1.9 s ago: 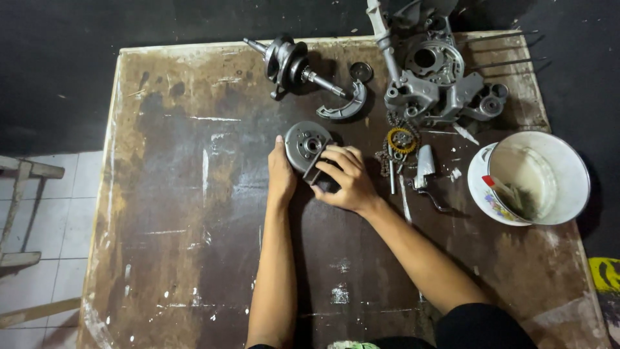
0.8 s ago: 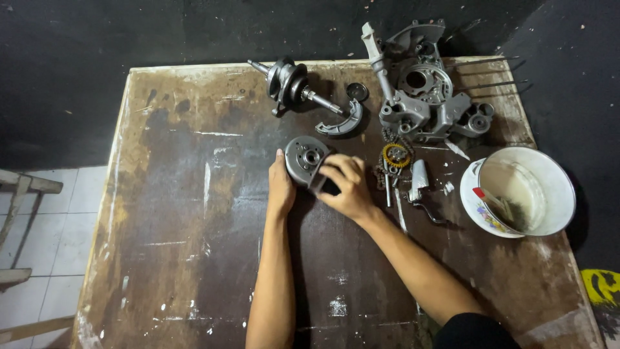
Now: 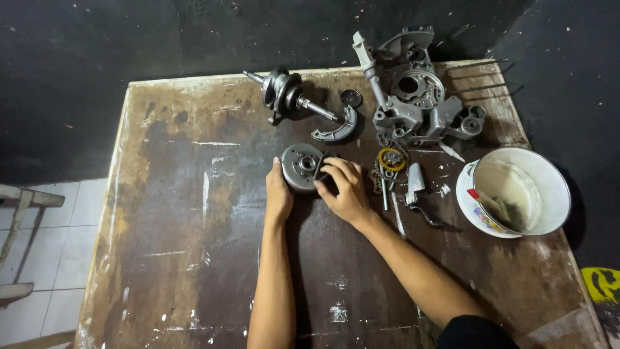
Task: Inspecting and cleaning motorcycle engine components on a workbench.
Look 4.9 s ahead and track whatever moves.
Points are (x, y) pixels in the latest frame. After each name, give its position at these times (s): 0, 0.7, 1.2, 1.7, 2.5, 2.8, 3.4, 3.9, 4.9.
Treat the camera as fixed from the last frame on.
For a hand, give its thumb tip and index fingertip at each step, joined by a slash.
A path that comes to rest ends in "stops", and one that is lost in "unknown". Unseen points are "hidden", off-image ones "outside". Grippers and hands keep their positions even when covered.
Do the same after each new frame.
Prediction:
dark sanding block: (325, 173) (317, 188) (320, 178) (321, 178) (319, 186) (319, 186) (319, 186) (321, 178) (314, 190)
right hand: (315, 184)/(323, 170) (312, 197)/(313, 183) (307, 202)/(318, 172) (310, 197)/(321, 171) (308, 206)/(315, 180) (308, 203)/(314, 178) (309, 204)/(314, 180) (310, 199)/(319, 174) (306, 210)/(311, 184)

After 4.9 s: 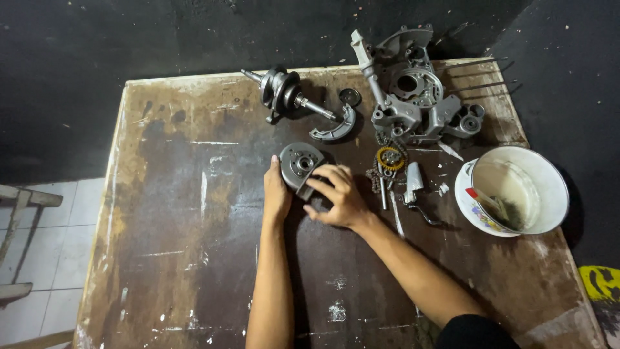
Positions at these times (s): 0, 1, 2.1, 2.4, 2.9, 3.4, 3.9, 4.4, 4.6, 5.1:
dark sanding block: (313, 188) (312, 185) (322, 175) (317, 171) (308, 187) (313, 179) (319, 171) (310, 187) (311, 186) (319, 176)
right hand: (305, 208)/(310, 182) (310, 200)/(313, 181) (323, 182)/(322, 173) (325, 180)/(320, 173) (323, 184)/(316, 181) (321, 187)/(318, 174) (323, 180)/(322, 169) (314, 193)/(313, 180) (313, 192)/(315, 181) (319, 183)/(321, 170)

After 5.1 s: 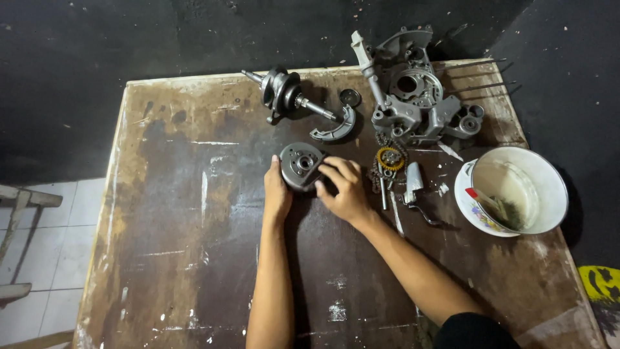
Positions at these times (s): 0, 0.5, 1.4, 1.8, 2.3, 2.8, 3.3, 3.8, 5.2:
dark sanding block: (319, 175) (309, 187) (312, 185) (309, 190) (321, 172) (313, 186) (320, 173) (311, 185) (318, 176)
right hand: (319, 182)/(321, 169) (305, 204)/(312, 179) (312, 195)/(313, 181) (310, 203)/(309, 186) (320, 181)/(324, 167) (312, 195)/(315, 182) (319, 181)/(321, 170) (311, 195)/(312, 180) (317, 186)/(320, 173)

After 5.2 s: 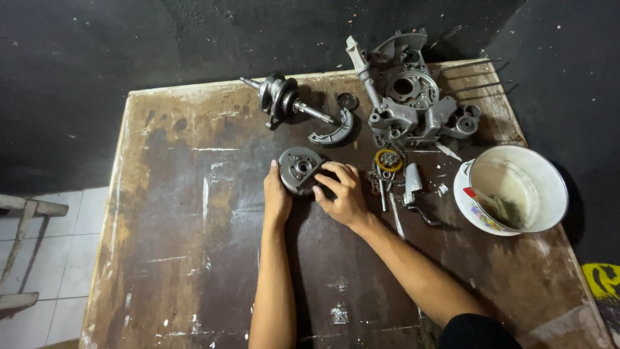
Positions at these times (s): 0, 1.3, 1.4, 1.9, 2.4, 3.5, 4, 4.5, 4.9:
dark sanding block: (316, 179) (317, 180) (307, 192) (318, 184) (311, 187) (313, 183) (318, 176) (307, 191) (314, 183)
right hand: (315, 189)/(318, 176) (316, 188)/(318, 176) (312, 203)/(311, 188) (318, 190)/(319, 180) (310, 202)/(312, 181) (311, 193)/(314, 180) (320, 186)/(319, 176) (309, 203)/(310, 188) (315, 190)/(316, 177)

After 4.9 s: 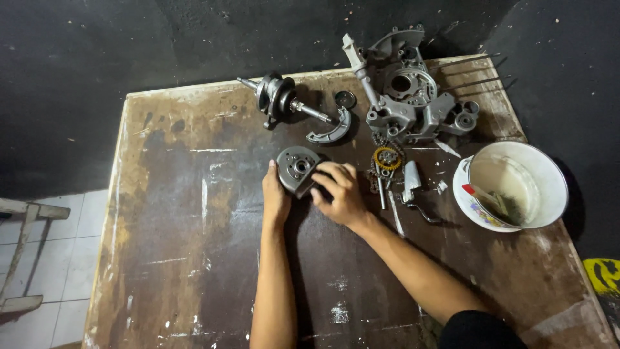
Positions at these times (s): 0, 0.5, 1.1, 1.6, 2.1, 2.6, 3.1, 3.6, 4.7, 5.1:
dark sanding block: (312, 182) (307, 192) (311, 186) (314, 182) (311, 190) (319, 174) (323, 173) (312, 185) (321, 172) (317, 178)
right hand: (313, 190)/(315, 176) (310, 197)/(310, 188) (314, 191)/(313, 181) (314, 188)/(314, 174) (308, 203)/(311, 183) (320, 183)/(321, 172) (322, 181)/(322, 168) (313, 194)/(311, 182) (319, 183)/(319, 169) (321, 188)/(314, 179)

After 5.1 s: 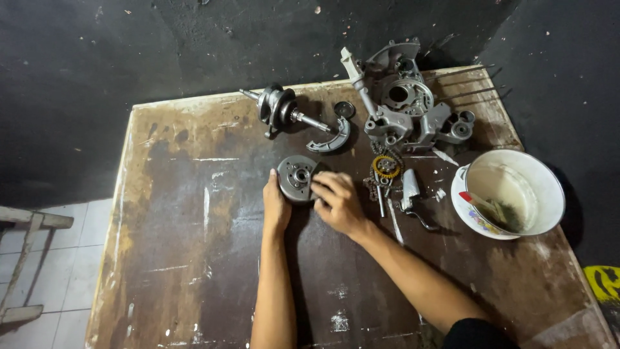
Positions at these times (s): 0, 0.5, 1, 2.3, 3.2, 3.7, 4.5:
dark sanding block: (317, 185) (319, 181) (315, 190) (309, 197) (310, 196) (313, 189) (310, 189)
right hand: (320, 195)/(314, 186) (319, 189)/(317, 178) (315, 199)/(312, 189) (313, 206)/(307, 193) (311, 207)/(309, 191) (315, 196)/(311, 185) (310, 205)/(307, 189)

